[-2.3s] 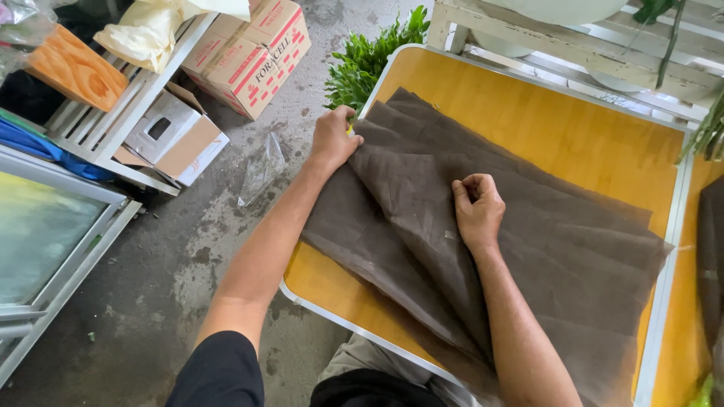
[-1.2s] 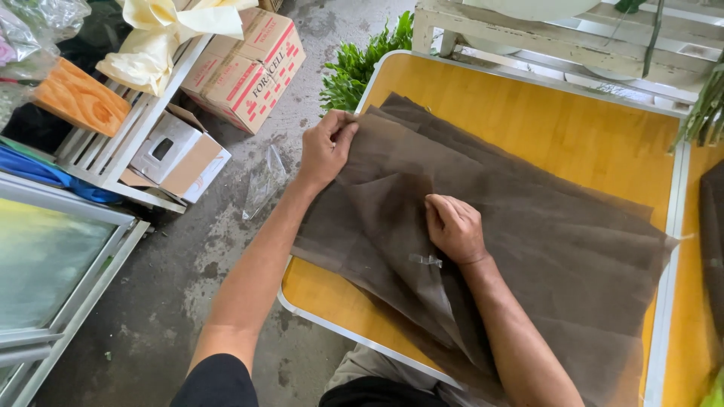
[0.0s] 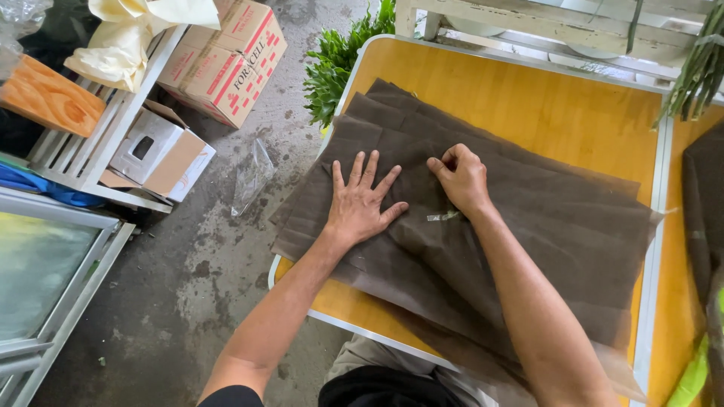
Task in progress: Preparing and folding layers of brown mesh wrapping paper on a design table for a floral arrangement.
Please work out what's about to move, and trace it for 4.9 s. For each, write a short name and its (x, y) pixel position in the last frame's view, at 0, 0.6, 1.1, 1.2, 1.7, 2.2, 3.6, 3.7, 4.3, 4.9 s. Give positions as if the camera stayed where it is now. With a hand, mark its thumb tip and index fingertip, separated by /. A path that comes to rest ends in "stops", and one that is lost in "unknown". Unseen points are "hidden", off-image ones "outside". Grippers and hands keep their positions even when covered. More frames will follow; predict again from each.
brown mesh wrapping sheet: (469, 233) (464, 228) (464, 226) (461, 225) (462, 225) (460, 223) (456, 216) (458, 216) (451, 221) (445, 225)
left hand: (409, 207)/(399, 168) (403, 190)/(397, 152) (402, 183)/(397, 146) (402, 183)/(396, 146) (404, 180)/(397, 144) (403, 178)/(387, 120) (408, 231)/(408, 183) (410, 232)/(409, 183) (411, 232)/(408, 183) (391, 153)/(373, 136)
right hand: (431, 162)/(444, 164) (524, 363)/(519, 348) (463, 287)/(462, 264) (460, 290)/(460, 266) (501, 327)/(494, 311) (494, 329)/(488, 314) (622, 198)/(645, 185) (626, 197)/(643, 184) (626, 197)/(634, 195) (552, 295)/(533, 284)

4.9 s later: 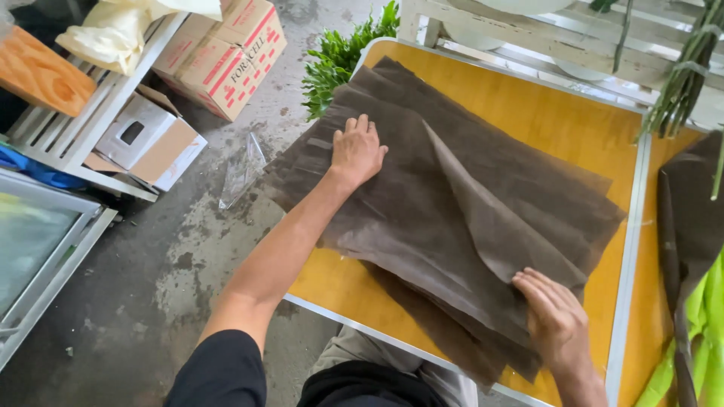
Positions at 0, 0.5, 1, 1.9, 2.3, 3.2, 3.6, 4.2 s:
brown mesh wrapping sheet: (436, 220) (441, 216) (441, 216) (436, 209) (435, 211) (449, 214) (449, 218) (459, 227)
left hand: (387, 148)/(370, 131) (379, 136)/(369, 107) (376, 125)/(366, 101) (354, 81)/(354, 80) (355, 75)/(368, 73) (349, 134)/(358, 137) (340, 121)/(352, 145) (347, 156)/(346, 155)
right hand: (533, 291)/(517, 280) (519, 312)/(507, 304) (517, 319)/(501, 309) (515, 321)/(505, 314) (507, 321)/(500, 318) (374, 277)/(390, 244) (343, 205)/(344, 204) (394, 183)/(401, 179)

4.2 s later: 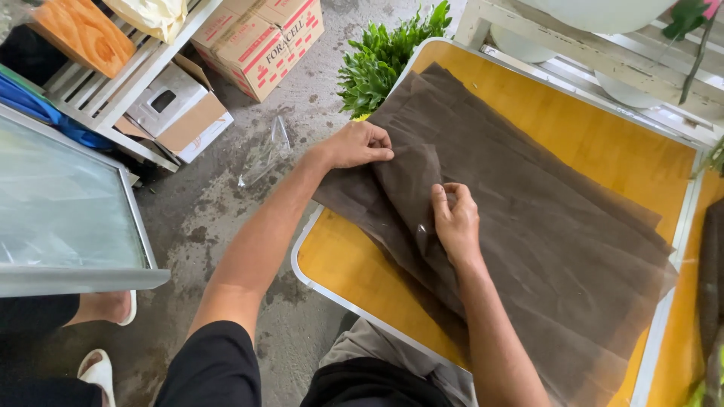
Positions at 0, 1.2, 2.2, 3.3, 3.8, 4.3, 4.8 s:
brown mesh wrapping sheet: (498, 243) (518, 252) (519, 240) (525, 243) (523, 238) stops
left hand: (392, 157)/(391, 155) (463, 145)/(456, 146) (478, 181)/(465, 141) (511, 200)/(483, 155) (491, 168)/(463, 127) (472, 142)/(451, 93) (459, 121)/(446, 86)
right hand: (437, 190)/(443, 187) (484, 210)/(503, 196) (517, 173)/(517, 177) (542, 193)/(548, 199) (542, 194)/(548, 200) (550, 197)/(554, 203) (553, 198)/(556, 202)

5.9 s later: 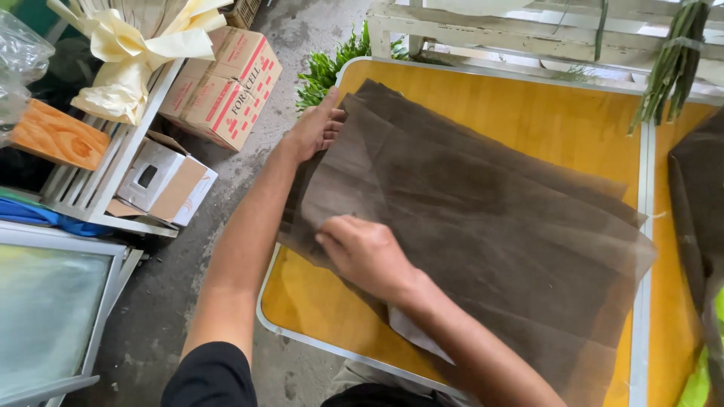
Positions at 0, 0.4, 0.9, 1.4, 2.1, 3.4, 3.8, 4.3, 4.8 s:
brown mesh wrapping sheet: (469, 243) (462, 247) (464, 248) (462, 253) (475, 244) (485, 241) (484, 232) (483, 229) (479, 253)
left hand: (337, 92)/(343, 116) (353, 130)/(345, 108) (356, 123)/(352, 117) (351, 120)/(354, 115) (335, 124)/(357, 120) (358, 123)/(351, 124) (358, 128)/(351, 117) (426, 167)/(385, 134) (425, 170)/(385, 136)
right hand: (328, 235)/(325, 232) (311, 245)/(310, 245) (313, 248)/(313, 248) (315, 252)/(316, 254) (358, 242)/(360, 246) (489, 185)/(501, 171) (495, 182)/(502, 180) (494, 185)/(501, 182) (399, 255)/(406, 222)

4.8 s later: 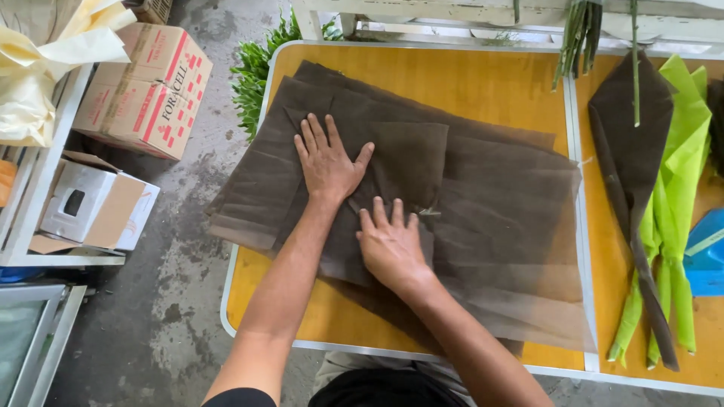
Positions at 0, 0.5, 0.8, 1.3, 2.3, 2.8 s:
brown mesh wrapping sheet: (436, 220) (426, 223) (422, 226) (428, 225) (428, 223) (434, 223)
left hand: (373, 147)/(327, 118) (370, 145)/(334, 115) (367, 144)/(337, 121) (372, 150)/(339, 122) (398, 170)/(400, 148) (431, 197)/(426, 160)
right hand: (359, 236)/(361, 202) (424, 274)/(434, 254) (405, 295)/(403, 292) (353, 180)/(359, 159) unknown

